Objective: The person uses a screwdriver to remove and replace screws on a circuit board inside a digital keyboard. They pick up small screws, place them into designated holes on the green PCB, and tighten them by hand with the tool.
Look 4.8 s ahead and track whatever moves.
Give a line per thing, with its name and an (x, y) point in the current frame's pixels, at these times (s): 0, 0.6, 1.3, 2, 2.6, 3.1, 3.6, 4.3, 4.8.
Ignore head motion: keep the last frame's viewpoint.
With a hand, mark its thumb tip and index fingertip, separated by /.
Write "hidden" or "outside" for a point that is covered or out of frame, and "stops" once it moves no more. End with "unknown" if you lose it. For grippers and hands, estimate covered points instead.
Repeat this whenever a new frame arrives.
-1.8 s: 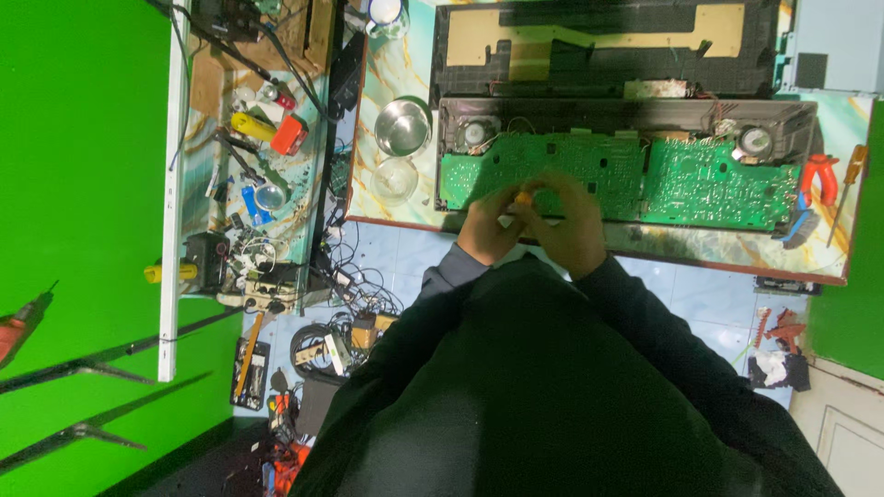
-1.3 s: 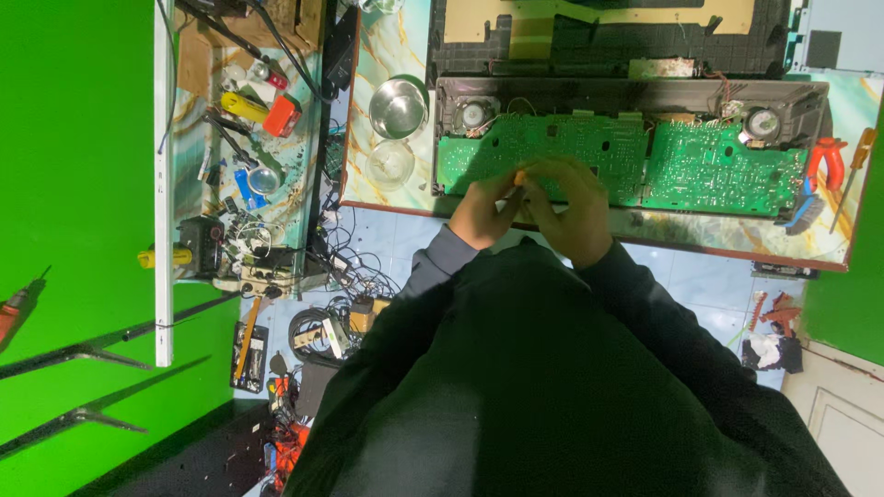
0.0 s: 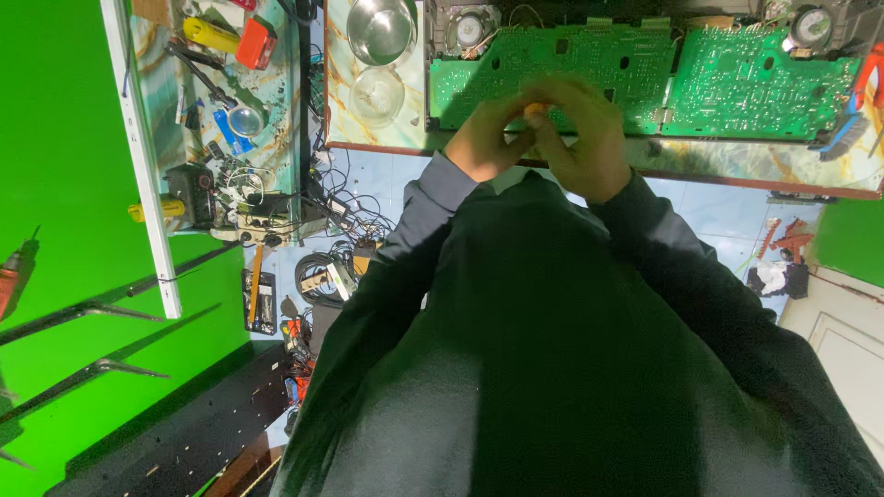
orange and black screwdriver: (533, 113) (541, 126) (538, 124) (537, 135) (534, 121) (534, 114) (539, 111) (530, 109) (532, 97)

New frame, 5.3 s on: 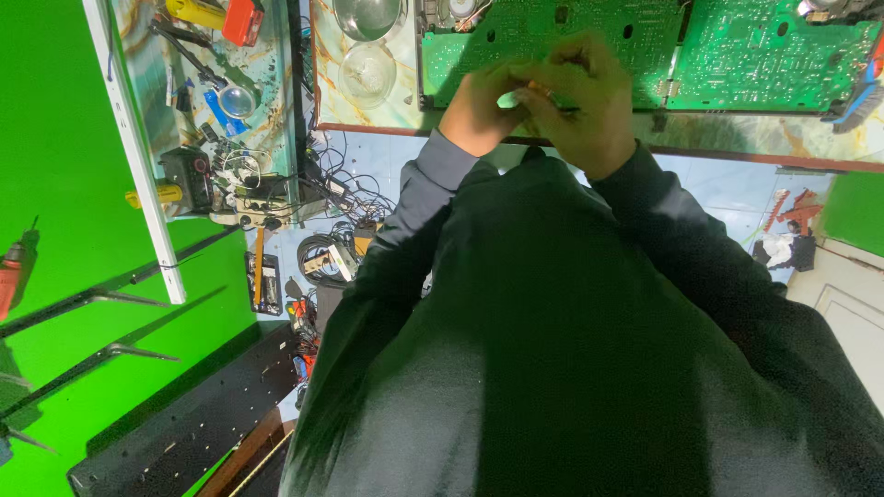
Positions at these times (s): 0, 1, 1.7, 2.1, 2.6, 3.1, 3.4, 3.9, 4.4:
orange and black screwdriver: (535, 88) (566, 102) (558, 151) (567, 152) (583, 143) (633, 142) (656, 137) (650, 150) (640, 153)
left hand: (529, 108)/(539, 69) (563, 111)/(552, 76) (521, 126)/(535, 87) (496, 110)/(506, 85) (502, 113)/(506, 97) (508, 114)/(513, 90) stops
right hand: (522, 98)/(527, 61) (525, 124)/(521, 105) (518, 127)/(518, 112) (514, 109)/(520, 97) (516, 108)/(518, 107) (524, 108)/(526, 99) stops

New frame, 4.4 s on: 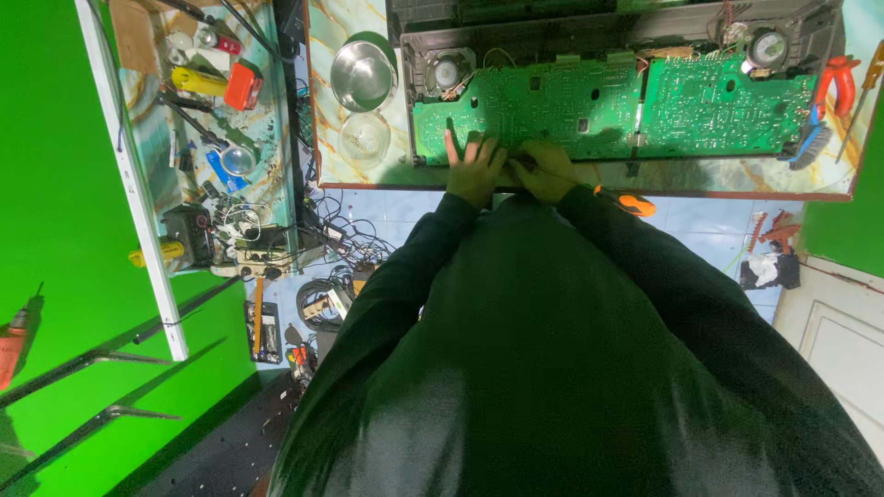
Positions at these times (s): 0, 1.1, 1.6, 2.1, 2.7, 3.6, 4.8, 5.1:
orange and black screwdriver: (619, 199) (625, 167) (563, 162) (410, 219) (397, 182) (364, 228) (339, 220) (353, 192)
left hand: (496, 163)/(501, 149) (506, 148)/(507, 155) (491, 145)/(502, 152) (440, 111)/(513, 126) (473, 143)/(521, 140) (386, 229)/(398, 244) (329, 199)/(330, 203) (332, 175)/(339, 178)
right hand: (512, 165)/(515, 157) (516, 165)/(516, 151) (503, 172)/(504, 167) (484, 184)/(476, 165) (489, 198)/(483, 180) (442, 227)/(442, 214) (349, 189)/(349, 181) (349, 172)/(351, 166)

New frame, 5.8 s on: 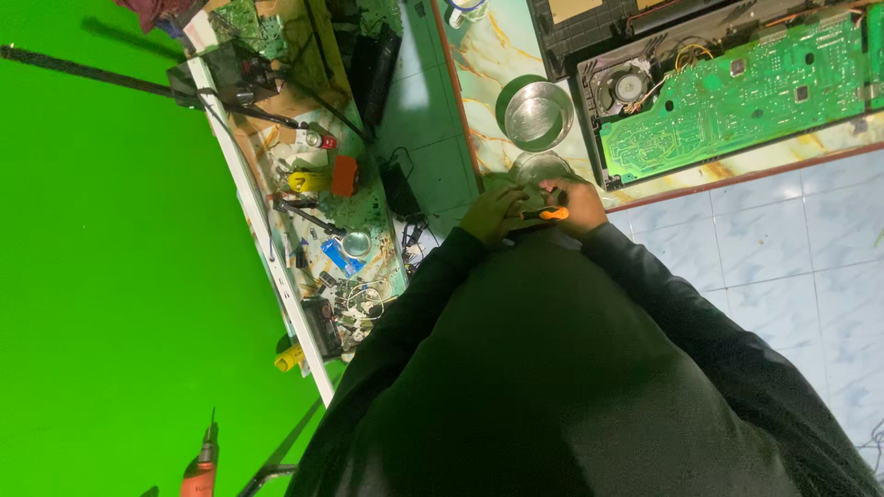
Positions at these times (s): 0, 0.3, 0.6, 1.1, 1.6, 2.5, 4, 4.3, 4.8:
orange and black screwdriver: (544, 214) (540, 217) (539, 216) (536, 211) (538, 205) (540, 172) (460, 205) (452, 221) (408, 130)
small metal screw: hidden hidden hidden hidden hidden hidden (507, 193) (510, 202) (468, 118)
left hand: (522, 217)/(523, 198) (519, 218)/(519, 196) (520, 219)/(521, 197) (512, 219)/(512, 190) (513, 213)/(519, 185) (509, 196)/(510, 168) (472, 208)/(480, 226) (469, 222)/(471, 234) (413, 111)/(429, 137)
right hand: (549, 201)/(545, 187) (553, 199)/(548, 187) (556, 205)/(554, 193) (552, 203)/(551, 189) (542, 197)/(555, 201) (544, 170)/(552, 169) (516, 196)/(512, 183) (521, 202)/(517, 191) (472, 123)/(478, 112)

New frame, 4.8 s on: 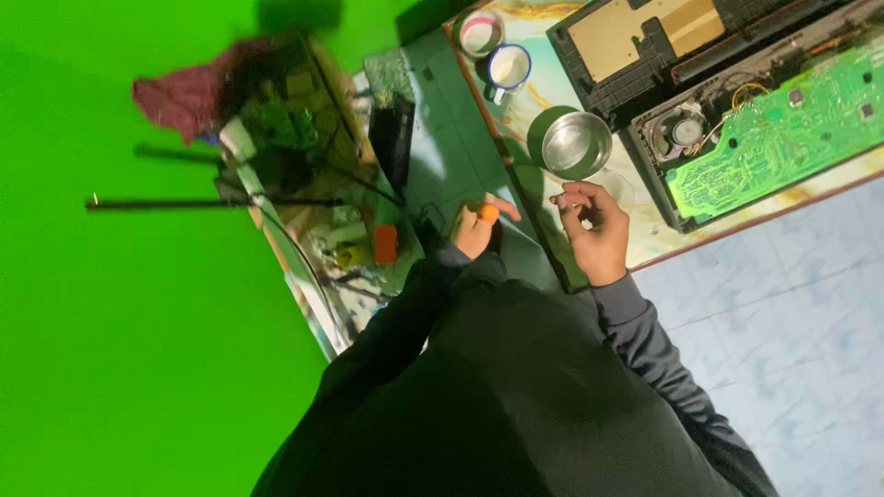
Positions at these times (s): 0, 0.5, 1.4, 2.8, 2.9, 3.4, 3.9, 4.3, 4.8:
orange and black screwdriver: (486, 214) (455, 167) (480, 51) (555, 95) (572, 120) (629, 212) (656, 224) (626, 209) (654, 225)
white enamel mug with blue rim: (508, 68) (508, 68) (508, 68) (554, 154) (570, 181) (617, 250) (623, 251) (624, 245) (633, 247)
small metal screw: (555, 199) (534, 177) hidden hidden hidden hidden hidden hidden hidden
left hand: (491, 196)/(508, 216) (466, 166)/(475, 184) (466, 53)/(492, 25) (542, 122)/(554, 119) (559, 150)/(571, 147) (602, 233)/(599, 226) (622, 235)/(630, 225) (614, 237)/(614, 230) (620, 243)/(625, 242)
right hand: (561, 203)/(564, 192) (535, 181)/(541, 177) (501, 60)/(509, 55) (566, 157)/(582, 153) (583, 185)/(600, 181) (636, 267)/(655, 261) (653, 259)/(659, 267) (646, 258)/(659, 247) (659, 259)/(668, 247)

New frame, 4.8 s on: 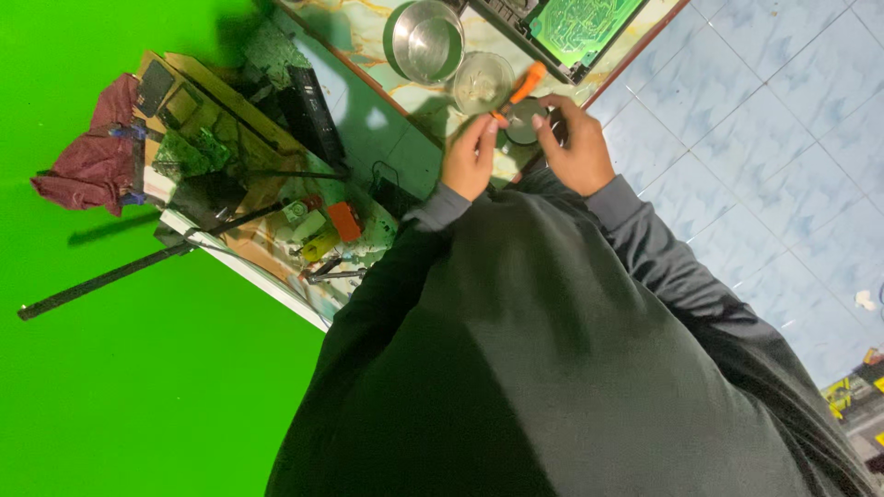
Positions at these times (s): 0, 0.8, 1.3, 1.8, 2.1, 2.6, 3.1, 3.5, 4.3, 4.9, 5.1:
orange and black screwdriver: (519, 91) (744, 59) (825, 73) outside outside outside outside (606, 23) outside outside outside
left hand: (493, 126)/(501, 122) (605, 97)/(600, 73) (605, 79)/(585, 47) (579, 42)/(569, 28) (549, 35)/(530, 31) (540, 34)/(523, 27) (539, 33)/(519, 26) (550, 11)/outside outside outside outside
right hand: (537, 124)/(544, 107) (633, 95)/(633, 83) (636, 74)/(637, 64) (589, 25)/(584, 21) (565, 13)/(562, 4) (552, 16)/(554, 2) (550, 18)/(552, 14) (548, 30)/(537, 17) outside outside outside

